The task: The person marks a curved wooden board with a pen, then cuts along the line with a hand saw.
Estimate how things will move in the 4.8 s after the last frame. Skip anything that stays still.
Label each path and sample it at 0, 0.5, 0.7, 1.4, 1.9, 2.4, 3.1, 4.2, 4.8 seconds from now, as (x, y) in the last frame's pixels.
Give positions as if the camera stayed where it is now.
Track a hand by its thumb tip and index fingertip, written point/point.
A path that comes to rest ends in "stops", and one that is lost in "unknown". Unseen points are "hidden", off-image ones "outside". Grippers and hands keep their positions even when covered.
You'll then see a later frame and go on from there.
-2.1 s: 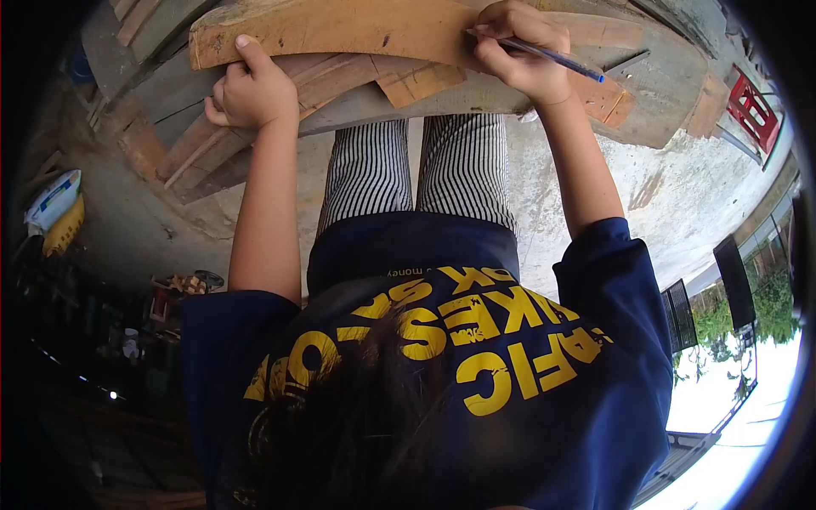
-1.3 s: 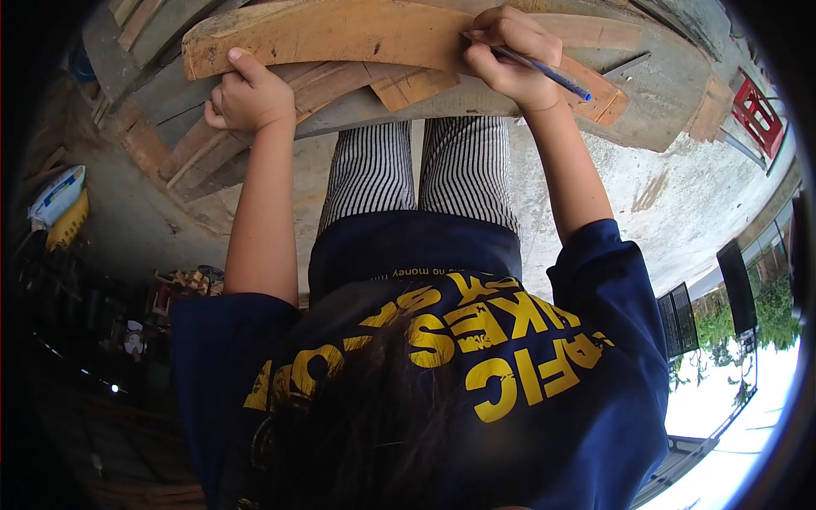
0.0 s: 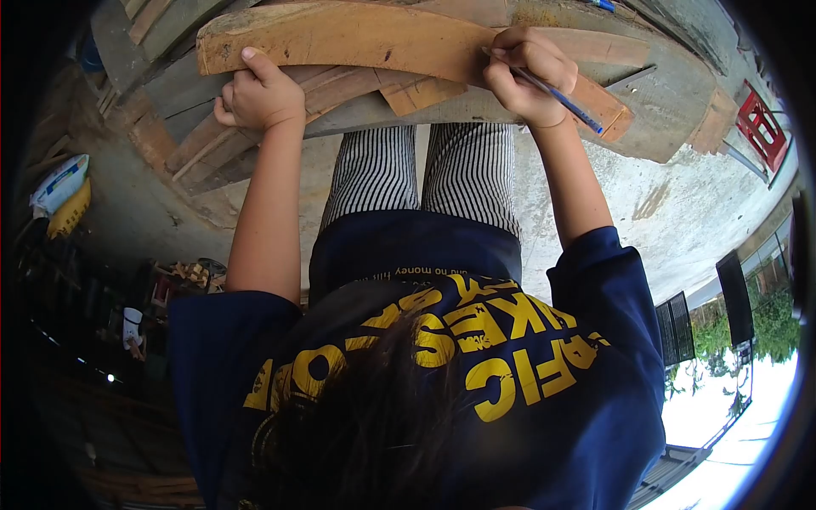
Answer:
blue ballpoint pen: (548, 92) (542, 88) (545, 88) (547, 97) outside outside (395, 102) hidden (549, 0)
wide curved orange wooden board: (403, 40) (402, 40) (404, 41) (414, 42) (437, 38) (442, 37) (414, 37) hidden hidden
right hand: (496, 58)/(505, 61) (493, 57)/(504, 59) (496, 55)/(507, 59) (506, 58)/(516, 71) outside outside (384, 88)/outside unknown

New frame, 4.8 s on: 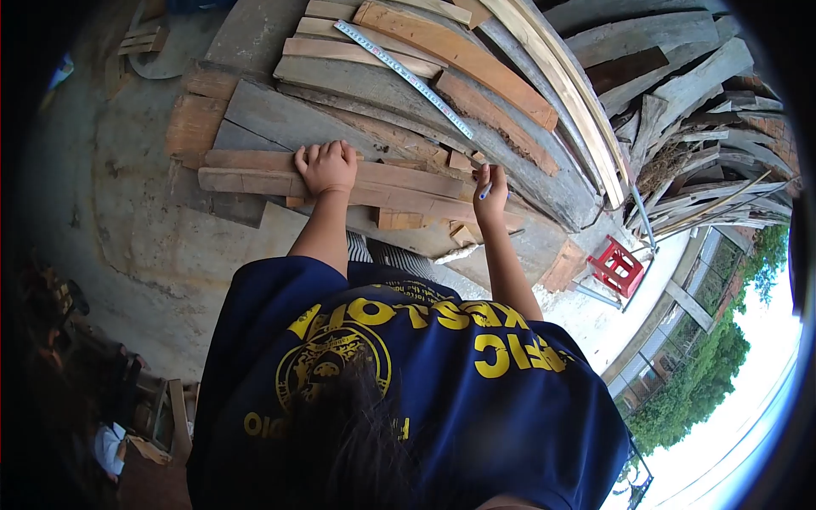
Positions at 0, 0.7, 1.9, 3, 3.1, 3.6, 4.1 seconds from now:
blue ballpoint pen: (486, 191) (444, 288) (458, 237) (451, 302) (455, 291) (442, 271) (390, 235)
long narrow brown wooden strip: (363, 193) (363, 193) (363, 193) (363, 193) (363, 193) (363, 193) (380, 177)
narrow brown wooden strip: (366, 173) (366, 173) (366, 173) (366, 173) (366, 173) (366, 173) (386, 161)
small flat wood offcut: (462, 235) (462, 235) (471, 236) (438, 272) (455, 261) hidden hidden
left hand: (343, 144)/(339, 151) (355, 149)/(348, 149) (369, 222)/(382, 188) (431, 263)/(434, 241) (401, 231)/(415, 194) (358, 205)/(373, 162) (356, 199)/(372, 146)
right hand: (478, 165)/(482, 172) (444, 283)/(447, 276) (467, 243)/(471, 238) (445, 290)/(436, 293) (459, 276)/(447, 275) (447, 257)/(434, 249) (378, 228)/(430, 214)

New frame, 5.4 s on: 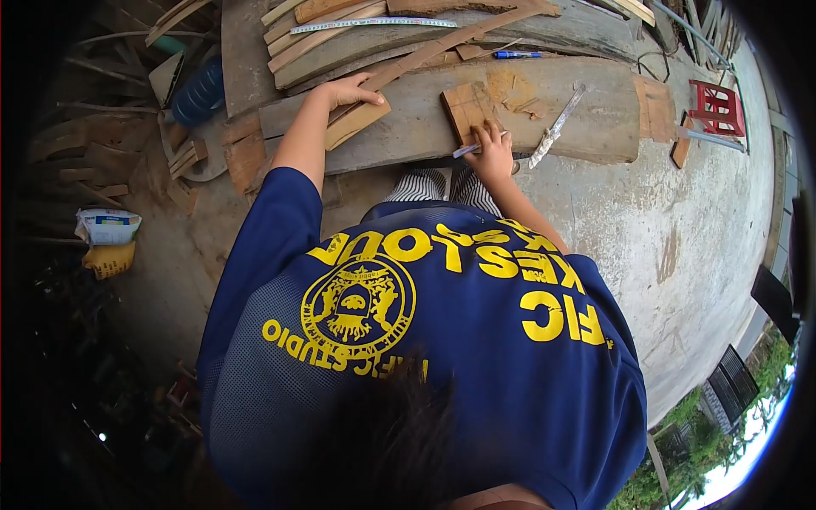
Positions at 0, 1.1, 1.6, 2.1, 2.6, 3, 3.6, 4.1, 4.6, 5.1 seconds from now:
blue ballpoint pen: (469, 149) (479, 77) (368, 76) (372, 86) (377, 87) (377, 86) (374, 96) (384, 86) (381, 94) (382, 93)
long narrow brown wooden strip: (402, 68) (390, 87) (378, 98) (382, 81) (377, 86) stops
narrow brown wooden strip: (389, 70) (362, 87) (342, 95) hidden hidden hidden hidden hidden (339, 95) (338, 94)
thick brown wooden block: (469, 112) (455, 137) stops
left hand: (384, 106)/(374, 78) (331, 86)/(337, 102) (296, 97)/(315, 91) (284, 107)/(305, 103) (282, 108)/(302, 107) stops
right hand: (464, 148)/(474, 130) (473, 56)/(463, 71) (347, 92)/(348, 90) (354, 100)/(359, 97) (357, 101)/(359, 98) (357, 103)/(358, 99) (354, 109)/(357, 105) (364, 97)/(367, 93) (363, 106)/(365, 103) (362, 107)/(364, 105)

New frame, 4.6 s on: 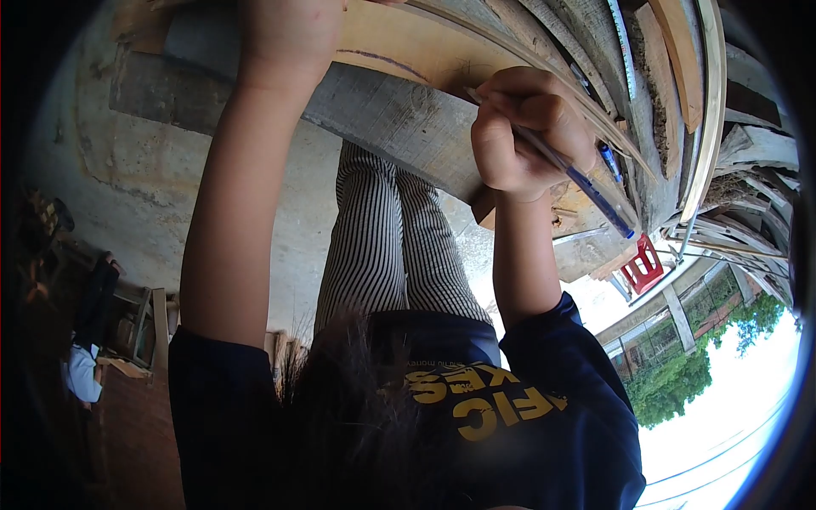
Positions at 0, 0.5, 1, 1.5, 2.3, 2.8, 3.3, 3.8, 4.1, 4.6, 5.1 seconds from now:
blue ballpoint pen: (558, 162) (559, 159) (563, 158) (562, 170) (566, 172) (568, 175) (569, 178) (579, 171) (571, 170) (588, 160) (566, 252)
long narrow brown wooden strip: (472, 27) (474, 27) (475, 26) (474, 26) (478, 24) (483, 20) (485, 11) (494, 16) (492, 19) (492, 22) (513, 51)
narrow brown wooden strip: (472, 18) (476, 17) (477, 16) (471, 13) (470, 6) (474, 2) outside outside outside (476, 1) (492, 27)
right hand: (490, 104)/(507, 117) (486, 104)/(500, 114) (490, 102)/(509, 117) (500, 110)/(516, 123) (500, 107)/(519, 121) (506, 108)/(521, 120) (507, 107)/(529, 126) (521, 110)/(537, 124) (517, 105)/(533, 121) (530, 107)/(545, 128) (534, 239)/(536, 245)

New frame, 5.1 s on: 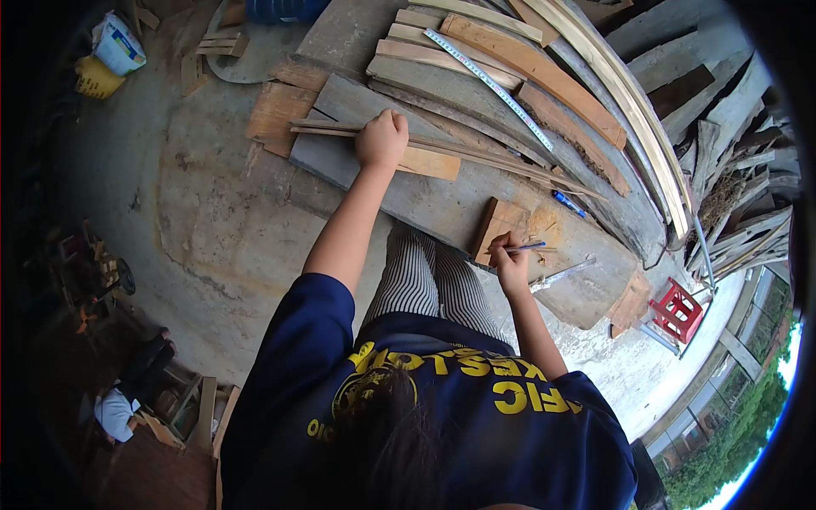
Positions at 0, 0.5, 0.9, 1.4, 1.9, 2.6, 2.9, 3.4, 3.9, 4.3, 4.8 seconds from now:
blue ballpoint pen: (520, 247) (540, 282) (529, 218) (482, 164) (482, 178) (492, 214) (482, 208) (468, 224) (467, 220) (508, 247) (548, 249)
long narrow brown wooden strip: (449, 148) (450, 162) (445, 162) (441, 148) (429, 148) (430, 171) (420, 177) (428, 201) (441, 194) (448, 203) (451, 201)
light wooden block with grid lines: (423, 162) (415, 192) (408, 191) (408, 191) (408, 189) (410, 198) (404, 192) (398, 180) (404, 183) stops
left hand: (394, 113)/(391, 124) (396, 184)/(378, 170) (419, 217)/(394, 186) (418, 217)/(397, 186) (419, 217)/(399, 186) (419, 219)/(399, 189) (413, 213)/(397, 190) (402, 226)/(394, 213) (383, 203)/(382, 189) (396, 218)/(391, 199) (408, 197)/(413, 168)
right hand: (497, 245)/(498, 247) (522, 284)/(522, 285) (523, 212)/(525, 200) (472, 178)/(481, 139) (481, 185)/(484, 159) (477, 220)/(480, 194) (475, 217)/(471, 186) (474, 233)/(469, 199) (476, 230)/(478, 198) (514, 251)/(522, 236) (540, 260)/(549, 251)

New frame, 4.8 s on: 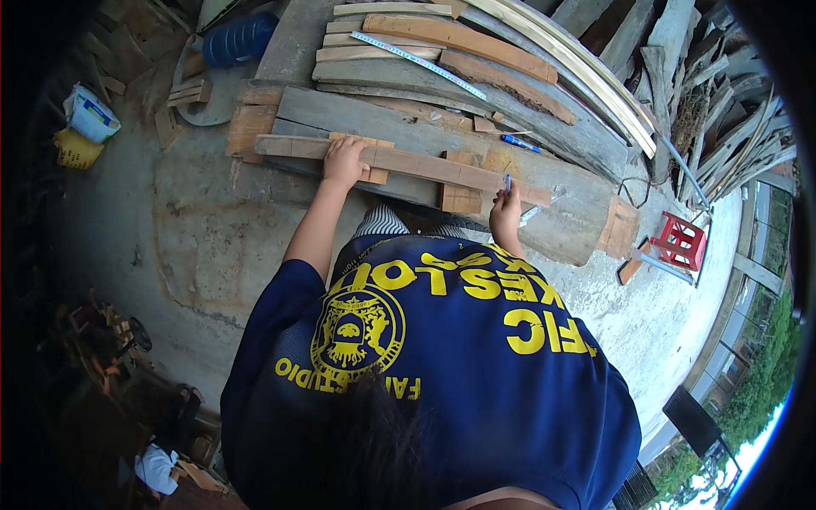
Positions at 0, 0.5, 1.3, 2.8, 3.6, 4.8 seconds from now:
blue ballpoint pen: (507, 184) (483, 174) (474, 130) (406, 39) (406, 39) hidden
long narrow brown wooden strip: (405, 162) (407, 162) (402, 161) (417, 164) (424, 166) (459, 61)
left hand: (366, 166)/(364, 141) (361, 166)/(366, 146) (361, 166)/(366, 145) (365, 166)/(367, 144) (364, 169)/(366, 145) (415, 71)/(411, 46)
right hand: (499, 191)/(506, 182) (479, 180)/(479, 185) (466, 143)/(470, 132) (535, 227)/(544, 226) (529, 211)/(533, 213) (494, 248)/(500, 251)

